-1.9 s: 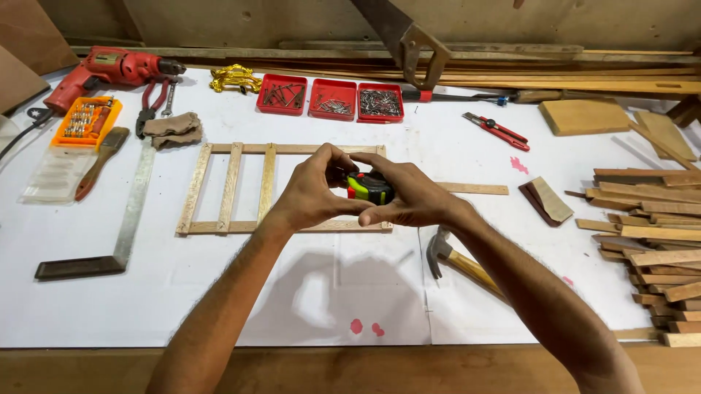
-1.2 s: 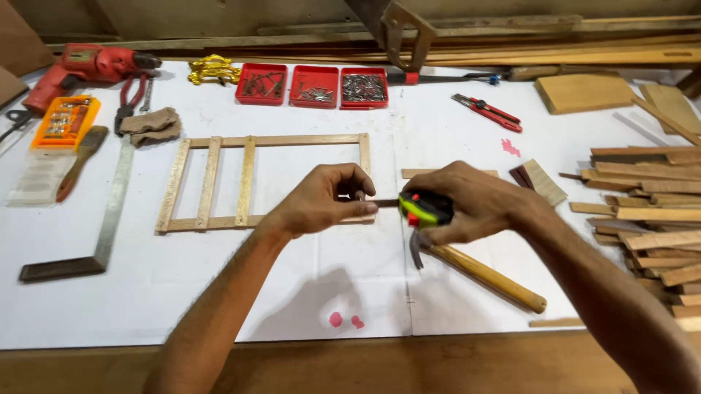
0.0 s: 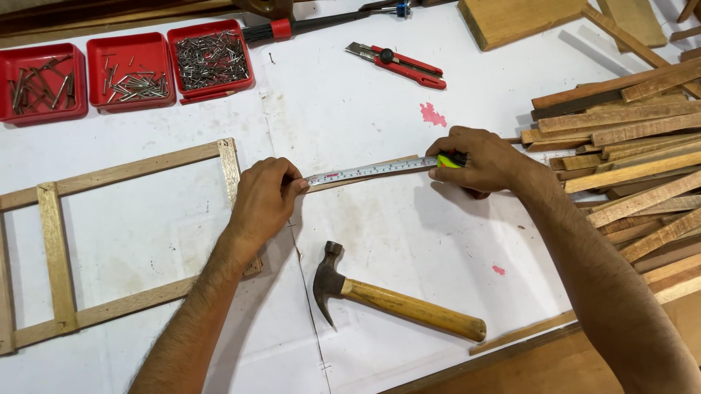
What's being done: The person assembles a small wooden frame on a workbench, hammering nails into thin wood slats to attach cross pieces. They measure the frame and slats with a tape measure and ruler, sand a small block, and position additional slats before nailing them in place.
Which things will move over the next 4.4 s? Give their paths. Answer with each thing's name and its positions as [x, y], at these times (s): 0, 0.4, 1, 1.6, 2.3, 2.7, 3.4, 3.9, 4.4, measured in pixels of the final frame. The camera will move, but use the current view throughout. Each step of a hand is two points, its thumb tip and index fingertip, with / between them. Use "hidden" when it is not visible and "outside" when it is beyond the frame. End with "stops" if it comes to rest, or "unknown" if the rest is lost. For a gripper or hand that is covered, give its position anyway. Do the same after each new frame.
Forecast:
black and green tape measure: [451, 161] [453, 170] [384, 201] [392, 245] stops
thin wooden slat: [363, 176] [363, 176] [363, 176] [344, 183] [235, 187] [179, 211] [82, 280] [118, 249] [102, 255]
left hand: [307, 182]/[296, 185] [303, 182]/[292, 182] [347, 191]/[347, 171] [299, 198]/[301, 188] [193, 149]/[161, 104] [136, 170]/[96, 110] [50, 303]/outside [77, 280]/[59, 237] [86, 274]/[73, 231]
right hand: [433, 177]/[434, 163] [442, 186]/[430, 162] [361, 226]/[387, 191] [365, 200]/[359, 182] [223, 216]/[233, 213] [160, 238]/[169, 232] [59, 305]/[78, 285] [101, 260]/[125, 243] [88, 268]/[112, 245]

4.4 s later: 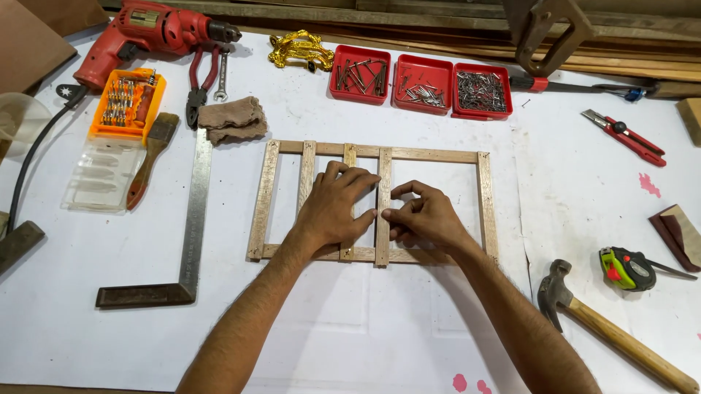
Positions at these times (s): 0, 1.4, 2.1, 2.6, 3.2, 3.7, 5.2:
black and green tape measure: [627, 269] [627, 269] [627, 269] [639, 274] [680, 290] [575, 286] [441, 175]
left hand: [374, 218]/[375, 180] [374, 224]/[379, 184] [548, 226]/[548, 209] [602, 263]/[616, 242] [661, 281]/[647, 261] [542, 281]/[529, 256] [352, 160]/[351, 155]
right hand: [385, 213]/[391, 201] [389, 214]/[395, 197] [588, 255]/[591, 246] [603, 289]/[641, 251] [657, 293]/[679, 260] [561, 309]/[572, 252] [424, 177]/[429, 166]

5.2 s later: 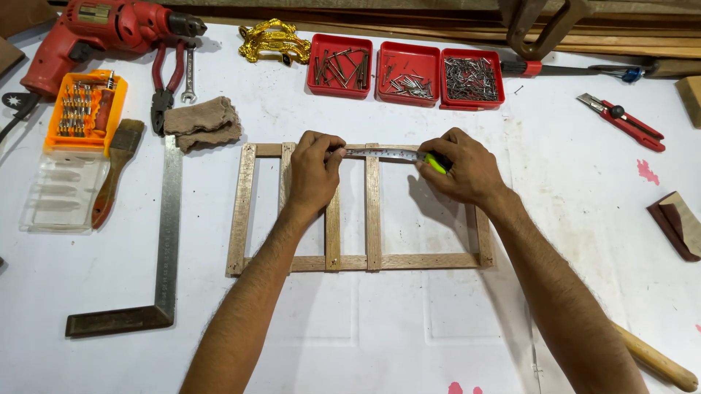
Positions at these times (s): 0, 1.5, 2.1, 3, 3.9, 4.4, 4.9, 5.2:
black and green tape measure: [438, 162] [442, 155] [454, 158] [625, 244] [632, 260] stops
claw hammer with wooden handle: [641, 352] [641, 352] [641, 352] [641, 352] [616, 329] [578, 271] [385, 279] [370, 304]
left hand: [345, 150]/[343, 145] [343, 153]/[342, 147] [360, 155]/[358, 147] [616, 247]/[624, 224] [573, 272]/[566, 251] [550, 232]/[547, 218] [326, 263]/[320, 236] [309, 310]/[296, 278]
right hand: [420, 165]/[425, 153] [421, 161]/[424, 153] [433, 169]/[437, 150] [606, 272]/[634, 232] [586, 331]/[587, 304] [547, 267]/[556, 251] [364, 296]/[370, 275] [343, 334]/[343, 308]

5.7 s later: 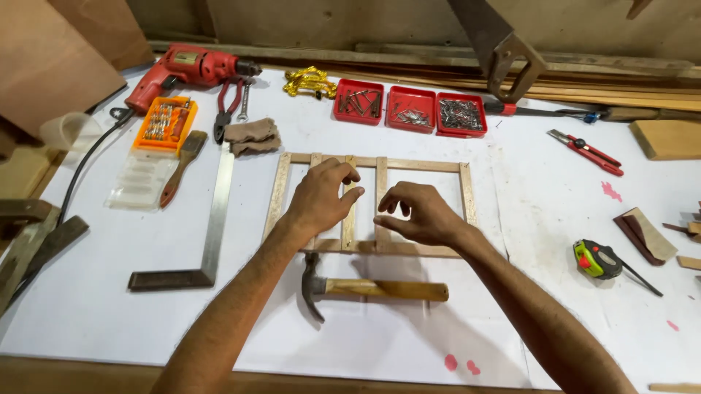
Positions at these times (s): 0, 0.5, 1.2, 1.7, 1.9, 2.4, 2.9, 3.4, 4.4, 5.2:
claw hammer with wooden handle: [372, 289] [372, 289] [372, 289] [372, 289] [372, 289] [372, 289] [372, 289] [372, 287] [434, 184] [419, 193]
small metal nail: hidden hidden hidden [464, 106] [467, 97] [481, 100] [371, 155] [369, 153] [366, 151] [381, 159]
left hand: [362, 191]/[355, 180] [444, 121]/[441, 114] [432, 116]/[445, 105] [434, 109]/[448, 99] [441, 105]/[454, 95] [480, 110]/[477, 101] [368, 150]/[357, 151] [315, 189]/[314, 179] [369, 149]/[368, 148] [380, 161]/[378, 155]
right hand: [376, 223]/[381, 213] [483, 123]/[484, 122] [452, 115]/[457, 116] [464, 104]/[464, 109] [473, 94]/[467, 98] [494, 93]/[479, 99] [392, 161]/[381, 154] [363, 315]/[357, 286] [405, 170]/[419, 166] [381, 189]/[412, 174]

